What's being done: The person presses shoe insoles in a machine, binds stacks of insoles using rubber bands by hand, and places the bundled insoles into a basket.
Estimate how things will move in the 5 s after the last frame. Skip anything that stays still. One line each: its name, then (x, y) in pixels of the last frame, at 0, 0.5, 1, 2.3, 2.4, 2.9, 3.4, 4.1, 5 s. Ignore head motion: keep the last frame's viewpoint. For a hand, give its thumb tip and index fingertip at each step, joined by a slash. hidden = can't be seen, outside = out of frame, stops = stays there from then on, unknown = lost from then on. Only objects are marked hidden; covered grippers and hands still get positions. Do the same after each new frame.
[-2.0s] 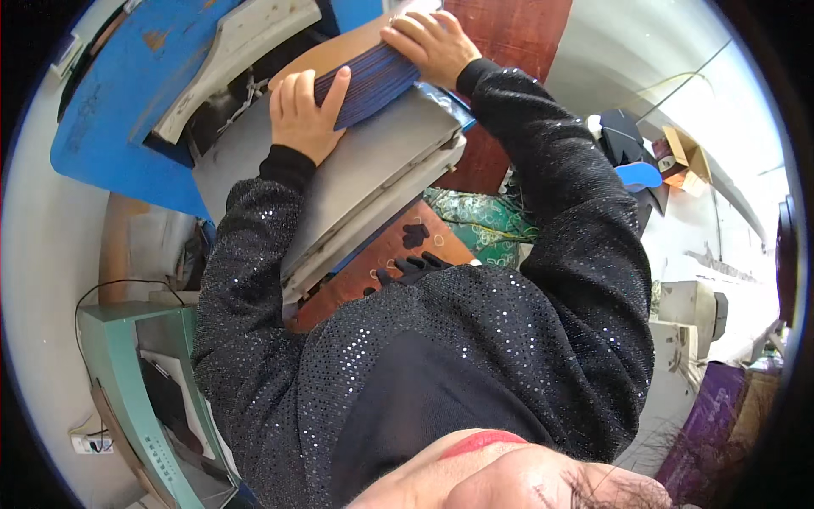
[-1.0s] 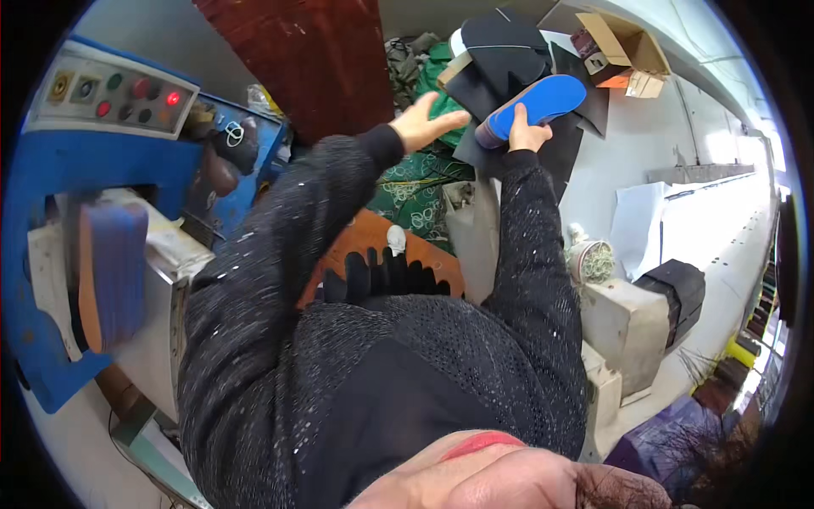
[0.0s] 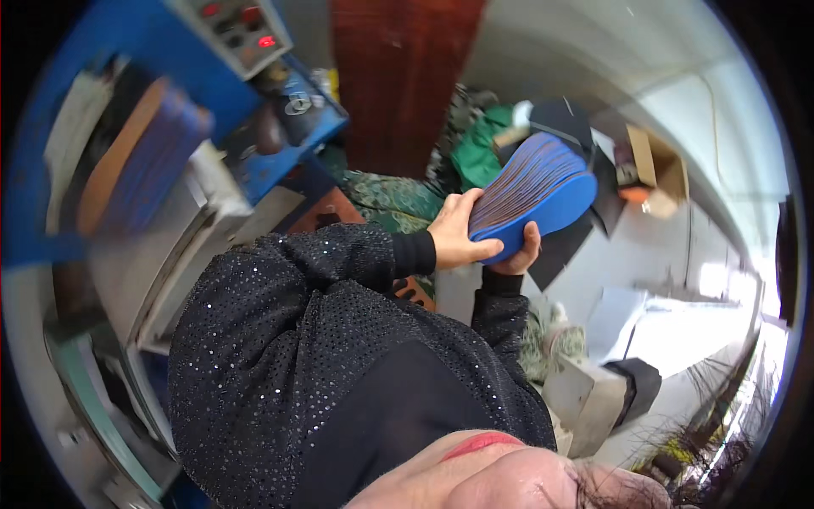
stack of insoles with tan top: (142, 159) (142, 159) (142, 159) (142, 159) (142, 159) (154, 171) (152, 178) stops
stack of insoles with blue top: (534, 197) (76, 145) (70, 176) (95, 150) (95, 148) (111, 137) (103, 141) stops
left hand: (495, 248)/(476, 188) (81, 253)/(33, 220) (96, 225)/(59, 182) (45, 198)/(50, 172) (46, 207)/(53, 176) (63, 221)/(80, 179) (55, 256)/(63, 228) (298, 237)/(307, 229) (366, 236)/(375, 237)
right hand: (535, 226)/(513, 191) (132, 108)/(140, 87) (92, 111)/(117, 111) (138, 22)/(139, 16) (151, 12)/(148, 9) (199, 36)/(190, 43) (231, 65)/(232, 47) (548, 297)/(549, 300) (555, 305)/(552, 304)

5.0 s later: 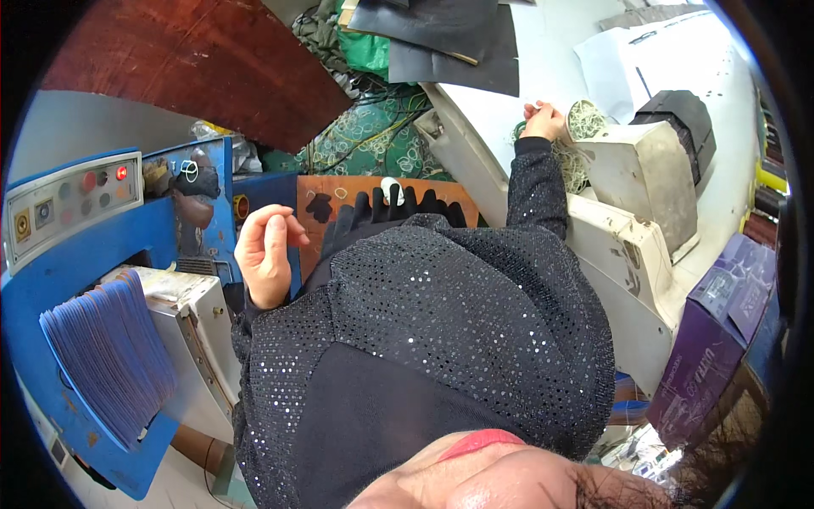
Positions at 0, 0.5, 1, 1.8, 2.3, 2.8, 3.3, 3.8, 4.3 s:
white rubber band: hidden hidden hidden (428, 134) (327, 165) (317, 156) (343, 161) (314, 252) hidden
left hand: (278, 217)/(287, 208) (338, 196)/(346, 187) (291, 225)/(297, 217) (344, 181)/(341, 154) (313, 169)/(320, 166) (311, 170)/(309, 162) (284, 179)/(276, 168) (313, 201)/(319, 199) (283, 259)/(291, 249)
right hand: (545, 102)/(541, 103) (536, 114)/(540, 116) (557, 135)/(551, 135) (443, 110)/(436, 112) (332, 143)/(330, 138) (323, 170)/(321, 165) (410, 111)/(417, 123) (455, 81)/(455, 86) (315, 288)/(311, 275)

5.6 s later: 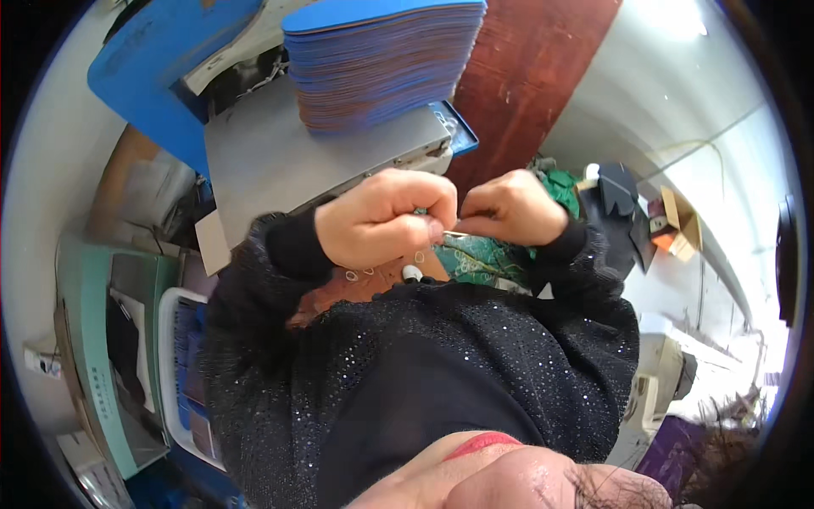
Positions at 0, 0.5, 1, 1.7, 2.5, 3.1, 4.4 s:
stack of insoles with tan top: (375, 99) (375, 99) (375, 99) (408, 99) (446, 102) (378, 168) (368, 137)
stack of insoles with blue top: (382, 38) (382, 38) (382, 38) (412, 44) (394, 130) (299, 210) (293, 180)
white rubber band: (454, 234) (490, 94) outside (436, 56) (390, 75) (325, 148) (315, 151)
left hand: (425, 227)/(418, 234) (520, 48)/(509, 52) outside outside (331, 111)/(341, 65) (377, 85)/(386, 65) (313, 209)/(260, 179)
right hand: (470, 228)/(472, 210) (499, 66)/(496, 47) (522, 25)/(524, 11) (439, 128)/(420, 102) (439, 145)/(447, 86) (367, 128)/(366, 119) (368, 108)/(347, 67)

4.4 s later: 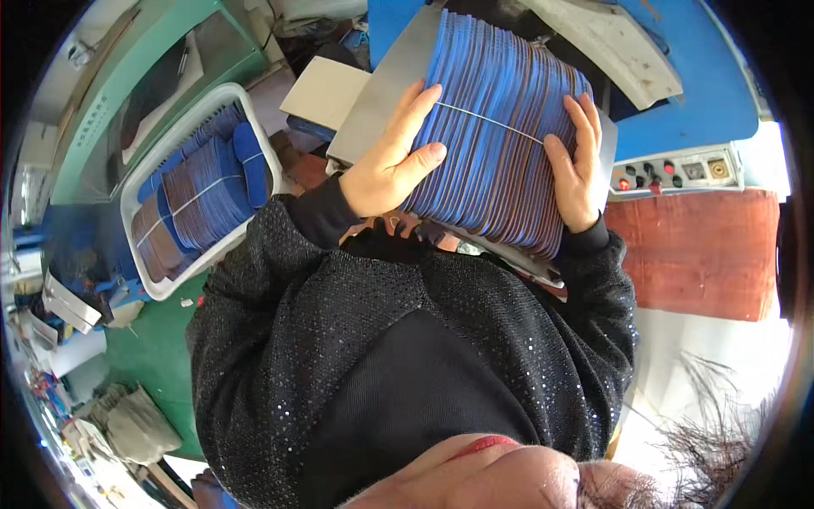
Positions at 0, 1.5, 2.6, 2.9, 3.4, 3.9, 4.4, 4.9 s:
stack of insoles with tan top: (528, 155) (250, 237) (100, 201) (91, 293) (113, 389) (154, 438) (157, 446) (157, 446)
stack of insoles with blue top: (458, 121) (286, 385) (100, 260) (100, 336) (132, 412) (175, 449) stops
white rubber band: (491, 121) (273, 335) (93, 235) (92, 317) (121, 402) (163, 442) (163, 450) (163, 450)
left hand: (447, 156)/(434, 89) (315, 410)/(266, 438) (100, 264)/(100, 272) (105, 340)/(102, 343) (132, 410)/(139, 421) (168, 444)/(189, 460) (185, 356)/(198, 365) (223, 224)/(249, 209)
right hand: (551, 141)/(574, 102) (282, 224)/(224, 223) (96, 200)/(96, 194) (90, 292)/(87, 284) (109, 385)/(110, 386) (153, 432)/(158, 438) (158, 379)/(161, 381) (268, 362)/(275, 360)

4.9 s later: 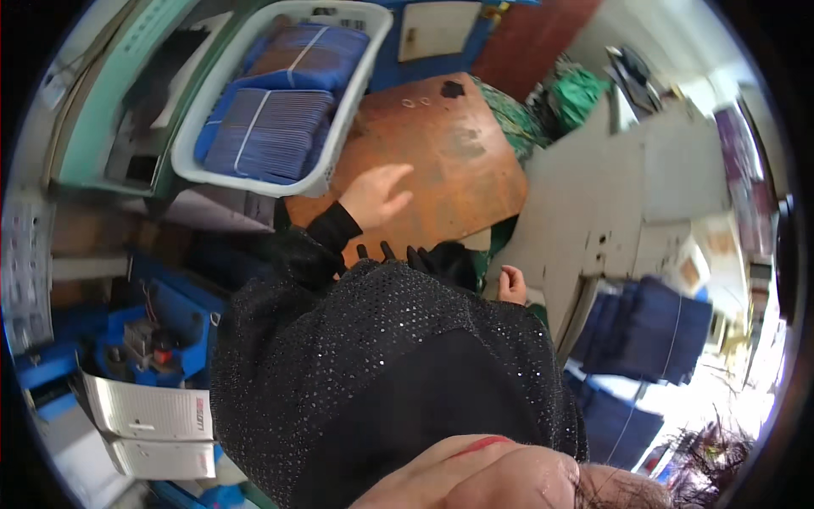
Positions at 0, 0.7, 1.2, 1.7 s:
banded bundle of blue insoles: (305, 57) (310, 63) (315, 65) outside
left hand: (403, 197)/(405, 168) (295, 80)/(291, 98) (304, 83)/(285, 111) outside/(296, 14)
right hand: (502, 272)/(502, 267) (482, 64)/(479, 59) (334, 40)/(331, 39) outside

